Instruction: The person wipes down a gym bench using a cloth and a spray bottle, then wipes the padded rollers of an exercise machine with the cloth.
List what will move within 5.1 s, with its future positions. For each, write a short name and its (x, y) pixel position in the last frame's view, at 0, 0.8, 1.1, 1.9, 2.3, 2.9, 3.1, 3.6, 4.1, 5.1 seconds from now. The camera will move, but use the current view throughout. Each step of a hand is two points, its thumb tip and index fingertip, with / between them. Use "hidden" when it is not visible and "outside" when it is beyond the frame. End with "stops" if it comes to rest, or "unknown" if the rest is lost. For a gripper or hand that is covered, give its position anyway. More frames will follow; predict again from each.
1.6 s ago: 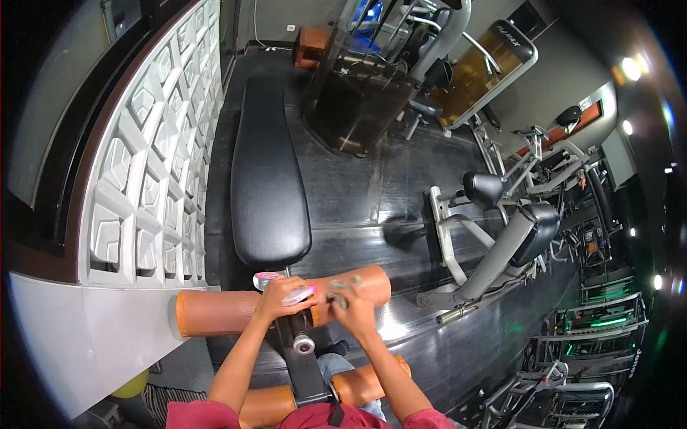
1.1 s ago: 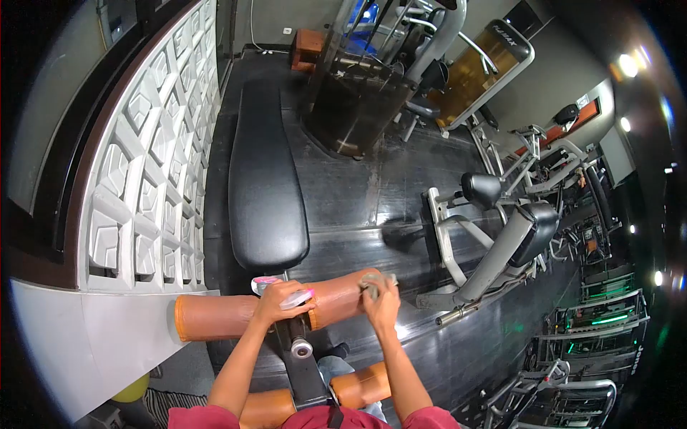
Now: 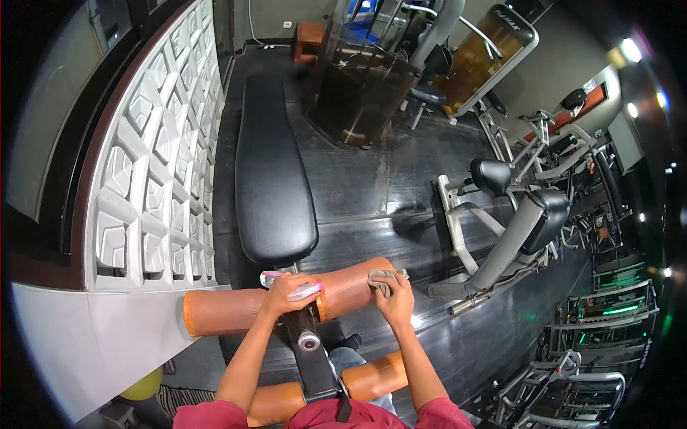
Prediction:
grey-green cloth: (383, 281) (344, 288) (323, 299) (387, 285) (351, 291) (353, 298) (385, 288) (331, 300) (330, 296) (353, 296)
left hand: (318, 294)/(317, 282) (308, 281)/(309, 272) (308, 281)/(308, 271) (322, 294)/(316, 279) (328, 291)/(325, 272) (332, 297)/(323, 280) (330, 296)/(324, 279) (317, 288)/(321, 279) (308, 290)/(314, 275) (312, 288)/(312, 279)
right hand: (375, 287)/(375, 275) (339, 296)/(336, 285) (324, 313)/(317, 302) (381, 292)/(379, 282) (345, 298)/(342, 288) (347, 309)/(345, 300) (379, 296)/(379, 286) (329, 310)/(324, 299) (323, 307)/(321, 293) (347, 304)/(343, 290)

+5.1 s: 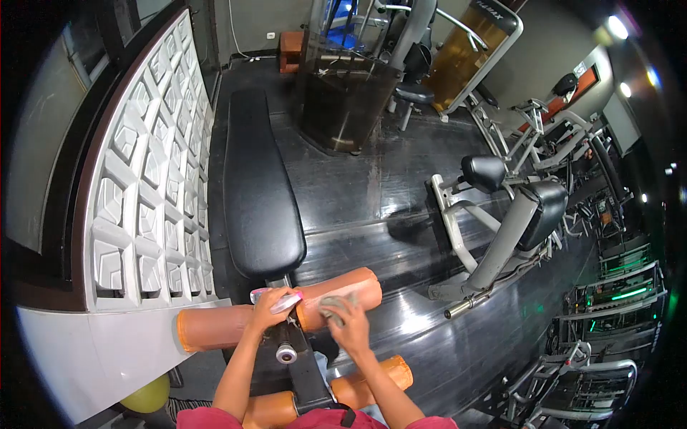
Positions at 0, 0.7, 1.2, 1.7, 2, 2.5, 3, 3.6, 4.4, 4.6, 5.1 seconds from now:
grey-green cloth: (335, 308) (364, 296) (382, 290) (380, 298) (345, 303) (344, 297) (313, 314) (312, 312) (352, 308) (381, 296) (371, 297)
right hand: (330, 316)/(324, 303) (354, 303)/(353, 292) (376, 299)/(375, 286) (373, 305)/(371, 293) (339, 310)/(337, 299) (338, 308)/(332, 298) (317, 329)/(305, 318) (311, 323)/(302, 312) (348, 317)/(341, 306) (372, 303)/(370, 292) (365, 305)/(364, 292)

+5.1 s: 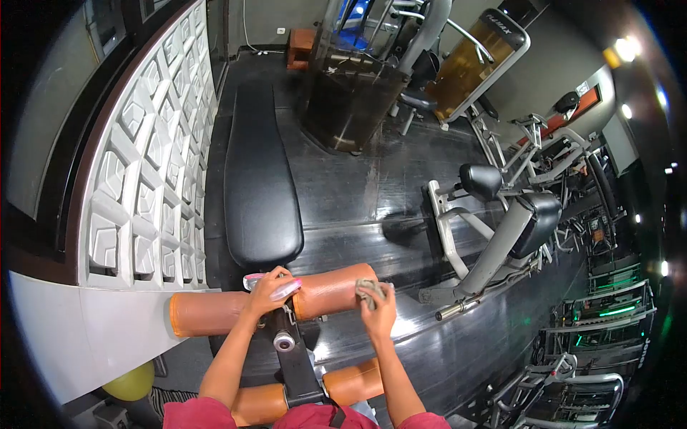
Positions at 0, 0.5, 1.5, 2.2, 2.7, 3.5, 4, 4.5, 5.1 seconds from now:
grey-green cloth: (369, 291) (321, 308) (348, 295) (357, 294) (372, 290) (382, 288) (317, 303) (320, 296) (351, 297)
right hand: (362, 298)/(363, 286) (319, 318)/(315, 305) (341, 301)/(339, 289) (350, 300)/(351, 288) (365, 298)/(364, 287) (378, 294)/(377, 284) (315, 311)/(312, 299) (321, 304)/(316, 292) (348, 305)/(342, 293)

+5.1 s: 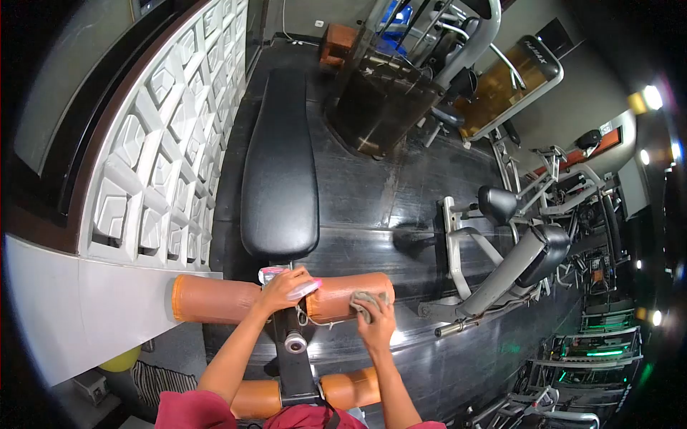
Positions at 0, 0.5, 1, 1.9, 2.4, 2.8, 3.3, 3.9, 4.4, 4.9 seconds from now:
grey-green cloth: (365, 304) (383, 302) (348, 305) (364, 303) (327, 304) (400, 301) (364, 302) (360, 296) (342, 302) (392, 296)
right hand: (360, 312)/(357, 298) (373, 315)/(368, 302) (347, 315)/(342, 303) (360, 309)/(356, 298) (325, 314)/(319, 303) (393, 306)/(395, 295) (353, 310)/(351, 300) (350, 307)/(347, 295) (336, 313)/(333, 301) (385, 301)/(387, 290)

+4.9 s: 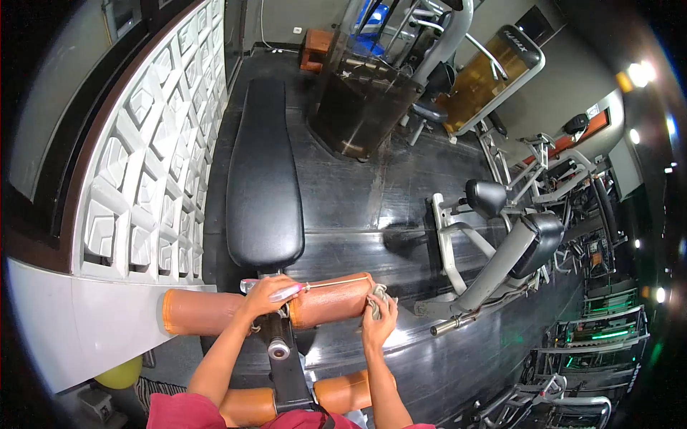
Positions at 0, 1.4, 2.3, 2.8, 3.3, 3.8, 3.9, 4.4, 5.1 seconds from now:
grey-green cloth: (377, 298) (352, 295) (308, 314) (349, 299) (380, 293) (325, 310) (360, 301) (295, 315) (308, 315)
right hand: (371, 304)/(371, 293) (342, 302)/(344, 292) (303, 324)/(300, 314) (345, 302)/(346, 293) (374, 301)/(375, 292) (320, 321)/(317, 313) (350, 311)/(349, 301) (290, 327)/(287, 317) (303, 325)/(302, 315)

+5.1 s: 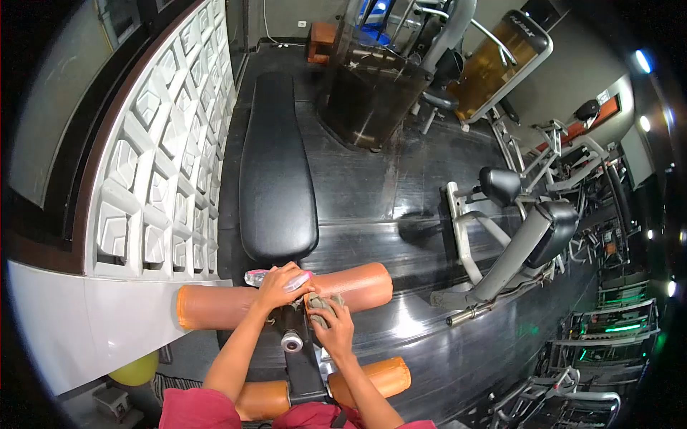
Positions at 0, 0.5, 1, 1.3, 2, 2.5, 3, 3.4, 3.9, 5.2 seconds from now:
grey-green cloth: (322, 307) (382, 318) (355, 293) (338, 305) (377, 295) (305, 309) (364, 295) (373, 294) (325, 306) (322, 314)
clear spray bottle with pink top: (279, 280) (288, 278) (278, 280) (273, 281) (282, 280) (286, 275) (288, 274) stops
left hand: (314, 289)/(307, 274) (330, 293)/(319, 287) (322, 285)/(307, 280) (316, 293)/(309, 281) (317, 287)/(309, 279) (312, 279)/(310, 273) (315, 275)/(316, 272) (317, 274)/(322, 268) (322, 286)/(320, 271) (323, 276)/(314, 270)
right hand: (317, 317)/(315, 307) (380, 325)/(379, 316) (348, 298)/(358, 280) (335, 315)/(334, 297) (372, 301)/(379, 286) (306, 318)/(309, 301) (359, 301)/(366, 285) (367, 300)/(372, 284) (321, 316)/(322, 298) (318, 323)/(326, 306)

